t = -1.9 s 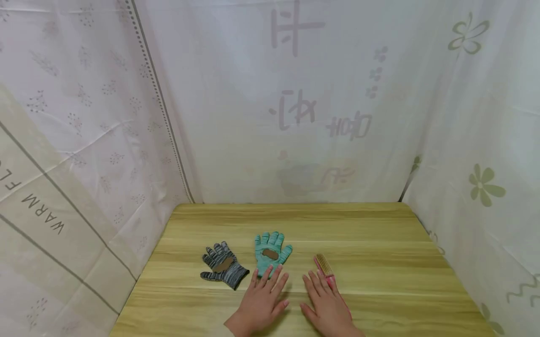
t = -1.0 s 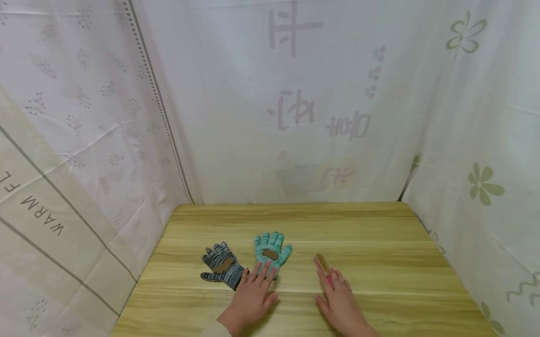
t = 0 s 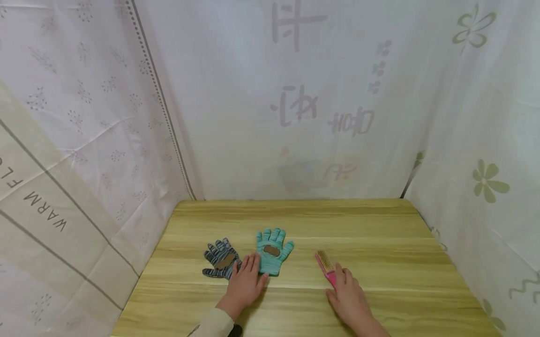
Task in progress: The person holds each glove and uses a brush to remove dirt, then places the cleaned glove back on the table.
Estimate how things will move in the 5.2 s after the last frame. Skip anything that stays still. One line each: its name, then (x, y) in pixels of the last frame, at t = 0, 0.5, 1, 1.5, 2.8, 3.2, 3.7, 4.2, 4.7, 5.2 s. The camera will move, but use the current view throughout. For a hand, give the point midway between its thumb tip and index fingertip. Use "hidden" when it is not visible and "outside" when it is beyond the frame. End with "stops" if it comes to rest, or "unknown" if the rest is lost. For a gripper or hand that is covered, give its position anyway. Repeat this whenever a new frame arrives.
teal knit glove: (273, 251) (273, 251) (273, 251) (274, 251) (276, 253) (276, 254) (272, 257) (273, 260) (278, 263) (282, 264)
pink brush: (330, 273) (331, 274) (330, 273) (329, 274) (328, 274) (328, 274) (324, 274) (322, 273) (317, 271) (308, 266)
left hand: (273, 263) (270, 260) (271, 260) (272, 257) (274, 252) (274, 254) (270, 254) (273, 252) (282, 253) (286, 254)
right hand: (340, 276) (342, 285) (343, 285) (344, 284) (344, 284) (343, 285) (339, 285) (339, 283) (332, 281) (321, 275)

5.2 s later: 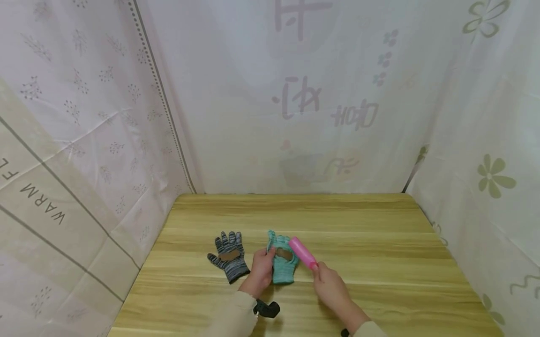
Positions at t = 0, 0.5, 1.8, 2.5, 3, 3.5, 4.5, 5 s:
teal knit glove: (284, 258) (289, 261) (292, 265) (290, 263) (289, 263) (288, 262) (291, 263) (292, 266)
pink brush: (309, 260) (303, 258) (295, 256) (297, 257) (298, 257) (300, 258) (293, 253) (295, 256)
left hand: (287, 248) (292, 249) (296, 250) (290, 251) (290, 250) (288, 249) (297, 247) (297, 250)
right hand: (322, 269) (314, 266) (310, 269) (311, 269) (312, 268) (314, 269) (306, 263) (307, 266)

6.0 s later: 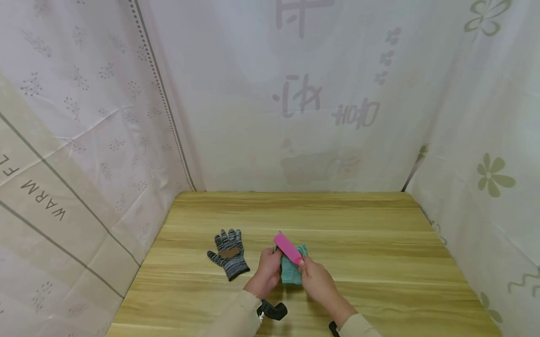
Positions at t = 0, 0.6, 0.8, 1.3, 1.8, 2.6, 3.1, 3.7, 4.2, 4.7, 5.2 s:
left hand: (294, 248) (295, 246) (295, 245) (293, 244) (290, 245) (285, 243) (284, 240) (292, 242) (300, 248) (296, 246) (291, 246)

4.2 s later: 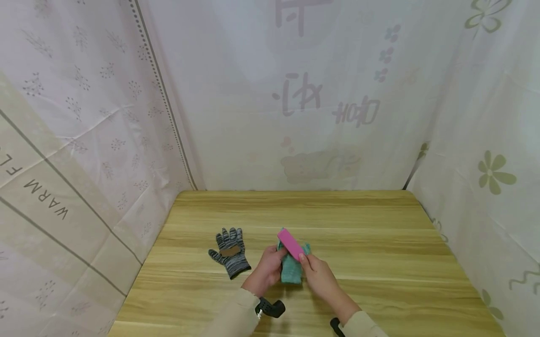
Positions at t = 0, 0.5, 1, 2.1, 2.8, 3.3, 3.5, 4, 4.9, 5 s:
teal knit glove: (291, 261) (289, 259) (286, 258) (285, 256) (289, 260) (286, 257) (285, 257) (282, 255) stops
left hand: (301, 247) (297, 245) (292, 244) (288, 244) (296, 244) (291, 242) (288, 242) stops

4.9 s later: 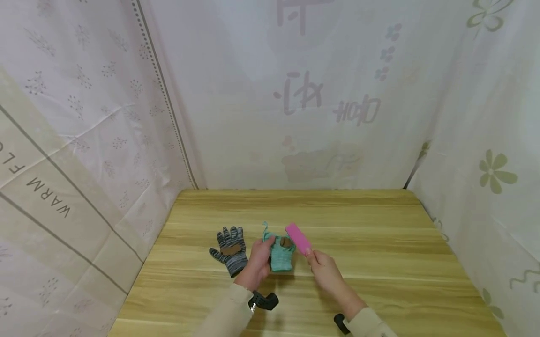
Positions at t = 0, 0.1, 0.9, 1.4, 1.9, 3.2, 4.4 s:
teal knit glove: (281, 251) (283, 252) (290, 258) (288, 257) (285, 256) (282, 253) (286, 257)
left hand: (284, 238) (287, 239) (298, 242) (295, 241) (288, 240) (285, 240) (294, 240)

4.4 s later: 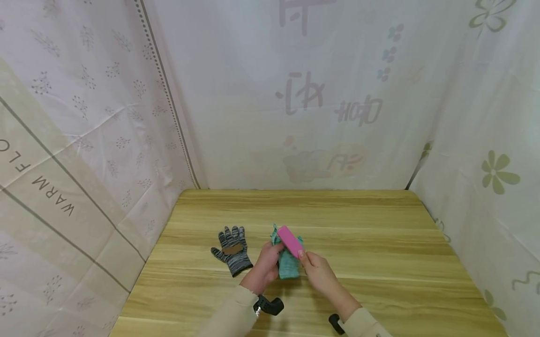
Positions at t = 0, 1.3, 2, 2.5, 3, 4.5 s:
pink brush: (296, 249) (302, 251) (310, 251) (310, 252) (311, 253) (308, 249)
right hand: (309, 258) (315, 262) (323, 262) (323, 264) (323, 264) (320, 260)

